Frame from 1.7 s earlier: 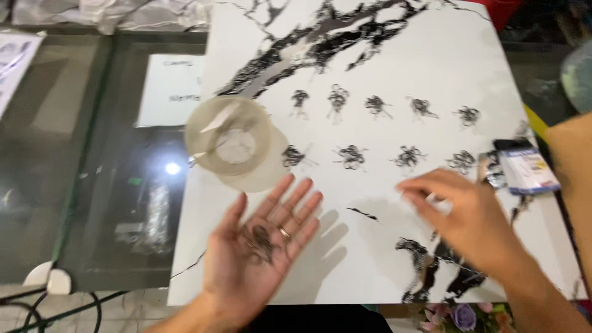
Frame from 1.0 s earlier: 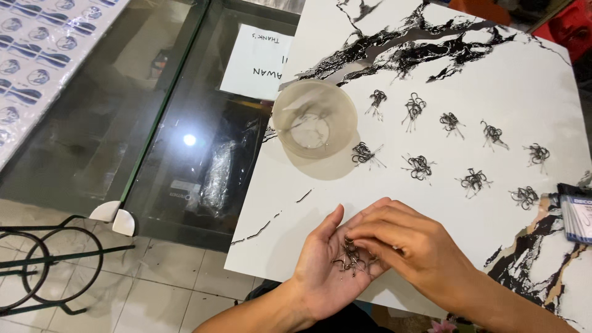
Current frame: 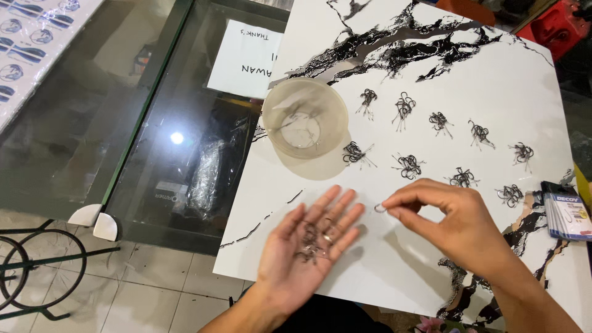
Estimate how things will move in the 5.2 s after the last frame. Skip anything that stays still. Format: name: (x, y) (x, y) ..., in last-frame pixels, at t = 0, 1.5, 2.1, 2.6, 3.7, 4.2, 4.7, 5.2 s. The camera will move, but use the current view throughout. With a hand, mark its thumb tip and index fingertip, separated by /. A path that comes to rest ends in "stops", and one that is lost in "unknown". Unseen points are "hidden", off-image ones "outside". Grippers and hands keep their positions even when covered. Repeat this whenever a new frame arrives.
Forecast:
bunch of dark fishing hooks: (312, 244) (294, 233) (308, 237) (345, 240) (332, 244) (323, 232) (361, 242) (362, 235)
left hand: (304, 204)/(341, 187) (278, 194)/(310, 172) (295, 197)/(327, 176) (329, 193)/(370, 181) (327, 201)/(361, 185) (314, 193)/(344, 174) (352, 195)/(390, 186) (352, 191)/(388, 179)
right hand: (394, 218)/(383, 203) (379, 204)/(370, 201) (369, 209)/(360, 198) (379, 233)/(365, 213) (424, 211)/(417, 210) (405, 194)/(395, 195) (373, 269)/(373, 239) (392, 248)/(389, 221)

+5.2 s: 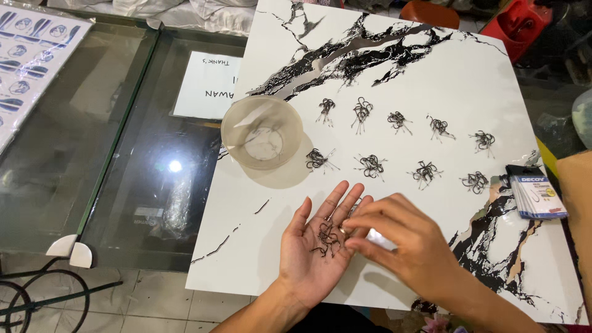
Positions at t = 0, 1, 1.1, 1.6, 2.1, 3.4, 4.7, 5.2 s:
bunch of dark fishing hooks: (327, 239) (327, 240) (330, 242) (334, 242) (330, 242) (314, 157) (335, 192) (336, 192)
left hand: (312, 197)/(348, 182) (311, 198)/(347, 181) (314, 200)/(350, 183) (322, 201)/(354, 184) (323, 205)/(351, 187) (303, 117)/(342, 113) (331, 147)/(374, 158) (333, 145)/(380, 157)
right hand: (348, 247)/(344, 221) (348, 250)/(339, 223) (343, 255)/(333, 227) (344, 246)/(349, 239) (347, 236)/(349, 235) (345, 210)/(343, 193) (363, 189)/(354, 183) (374, 187)/(361, 171)

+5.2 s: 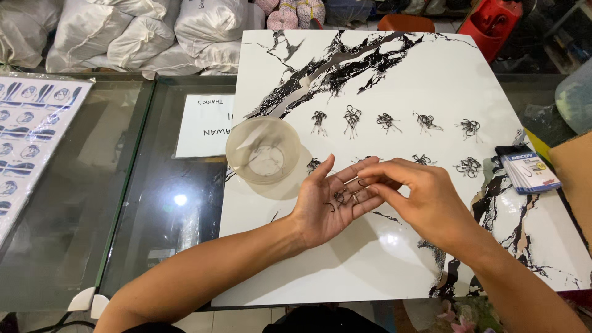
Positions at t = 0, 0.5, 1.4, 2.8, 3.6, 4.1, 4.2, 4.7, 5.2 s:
bunch of dark fishing hooks: (339, 199) (340, 198) (328, 181) (335, 192) (333, 189) (336, 193) (336, 194) (326, 184) (333, 200)
left hand: (329, 156)/(375, 160) (330, 154)/(374, 158) (308, 136)/(355, 129) (322, 146)/(367, 147) (316, 145)/(358, 141) (323, 151)/(365, 150) (325, 152)/(364, 152) (312, 139)/(353, 136) (323, 150)/(366, 152)
right hand: (373, 188)/(359, 175) (382, 179)/(373, 164) (373, 182)/(368, 171) (374, 182)/(375, 175) (351, 191)/(347, 181) (349, 190)/(347, 185) (352, 188)/(351, 181) (380, 210)/(376, 203) (343, 194)/(341, 189)

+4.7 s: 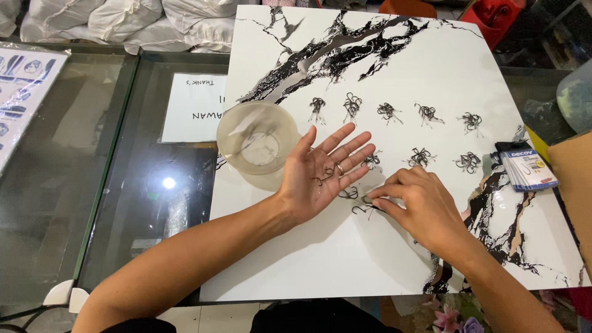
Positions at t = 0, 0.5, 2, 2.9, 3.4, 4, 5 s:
bunch of dark fishing hooks: (324, 176) (330, 192) (328, 201) (315, 189) (312, 178) hidden (351, 201)
left hand: (312, 127)/(355, 125) (323, 139)/(367, 143) (336, 146)/(376, 155) (323, 141)/(349, 139) (311, 124)/(345, 118) (310, 130)/(346, 124) (336, 147)/(350, 121)
right hand: (379, 204)/(374, 197) (343, 187)/(341, 182) (360, 183)/(356, 182) (379, 187)/(372, 178) (365, 203)/(359, 196) (322, 187)/(322, 181) (362, 197)/(344, 184)

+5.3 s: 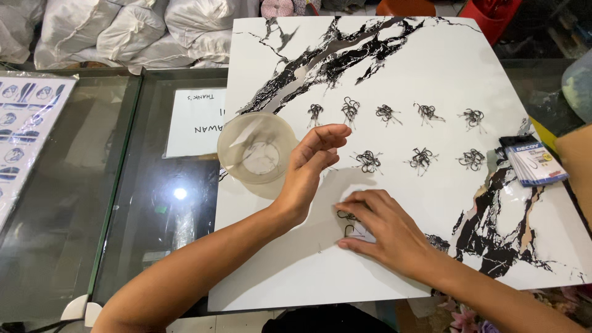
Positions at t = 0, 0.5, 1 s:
bunch of dark fishing hooks: (348, 218) (362, 212) (365, 214)
left hand: (332, 155)/(347, 133) (334, 153)/(347, 125) (265, 113)/(271, 94)
right hand: (339, 243)/(336, 205) (374, 228)/(367, 194) (368, 221)/(358, 200)

